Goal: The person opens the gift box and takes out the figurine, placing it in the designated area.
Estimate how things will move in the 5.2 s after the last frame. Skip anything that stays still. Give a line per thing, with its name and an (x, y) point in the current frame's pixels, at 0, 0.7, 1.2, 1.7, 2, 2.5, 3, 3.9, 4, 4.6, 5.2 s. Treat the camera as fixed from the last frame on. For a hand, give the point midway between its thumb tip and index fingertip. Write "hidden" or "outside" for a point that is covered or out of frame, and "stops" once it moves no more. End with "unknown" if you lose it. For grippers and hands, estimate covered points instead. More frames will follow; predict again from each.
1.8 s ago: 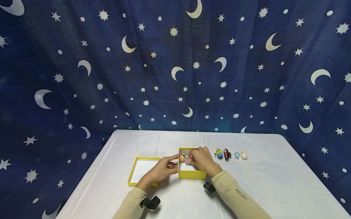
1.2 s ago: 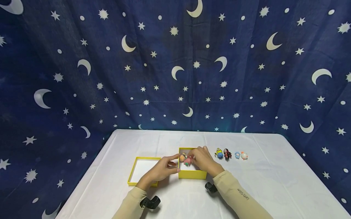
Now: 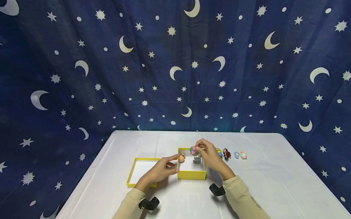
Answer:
pink and green figurine: (194, 150) (201, 149) (204, 146) (206, 144) (209, 144) (214, 143) (218, 143) (220, 151) (220, 152) (221, 159) (222, 166)
right hand: (197, 148) (201, 143) (204, 141) (205, 141) (207, 143) (213, 142) (218, 142) (220, 150) (220, 151) (220, 160) (223, 165)

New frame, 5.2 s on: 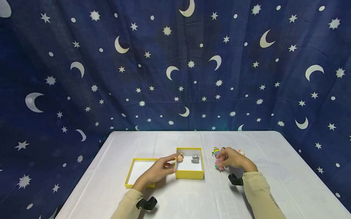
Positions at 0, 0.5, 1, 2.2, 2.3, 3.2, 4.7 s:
right hand: (220, 164) (220, 167) (221, 168) (212, 151) (210, 150) (189, 156) (180, 162)

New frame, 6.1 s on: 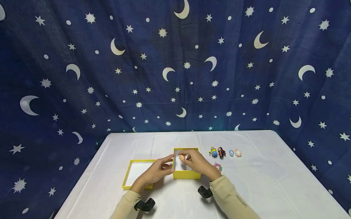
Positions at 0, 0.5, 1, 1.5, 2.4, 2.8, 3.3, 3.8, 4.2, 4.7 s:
peach and brown figurine: (182, 158) (188, 156) (192, 150) (192, 147) (197, 143) (197, 142) (197, 142) (195, 143) (197, 143) (204, 147)
right hand: (180, 158) (186, 156) (189, 151) (191, 146) (196, 140) (197, 140) (196, 139) (194, 142) (195, 143) (202, 148)

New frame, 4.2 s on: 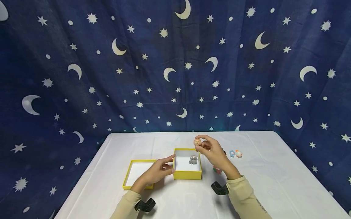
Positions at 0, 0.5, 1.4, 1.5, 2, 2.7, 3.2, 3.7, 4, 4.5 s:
peach and brown figurine: (197, 143) (204, 148) (218, 149) (220, 150) (223, 154) (227, 161) (227, 165) stops
right hand: (196, 143) (203, 149) (218, 152) (219, 152) (223, 157) (228, 165) (228, 168) stops

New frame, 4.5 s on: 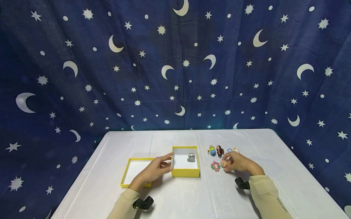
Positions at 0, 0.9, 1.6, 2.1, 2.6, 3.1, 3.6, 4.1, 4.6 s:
right hand: (226, 168) (228, 159) (223, 151) (217, 150) (211, 152) (202, 155) (196, 157) (192, 160) (190, 161)

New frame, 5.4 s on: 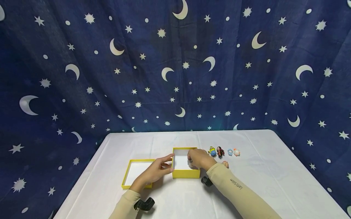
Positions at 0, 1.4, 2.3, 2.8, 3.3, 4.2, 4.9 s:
small gray figurine: (191, 163) (192, 159) (196, 154) (203, 151) (206, 145) (215, 139) (227, 145)
right hand: (192, 164) (192, 159) (200, 153) (205, 151) (209, 147) (215, 139) (226, 146)

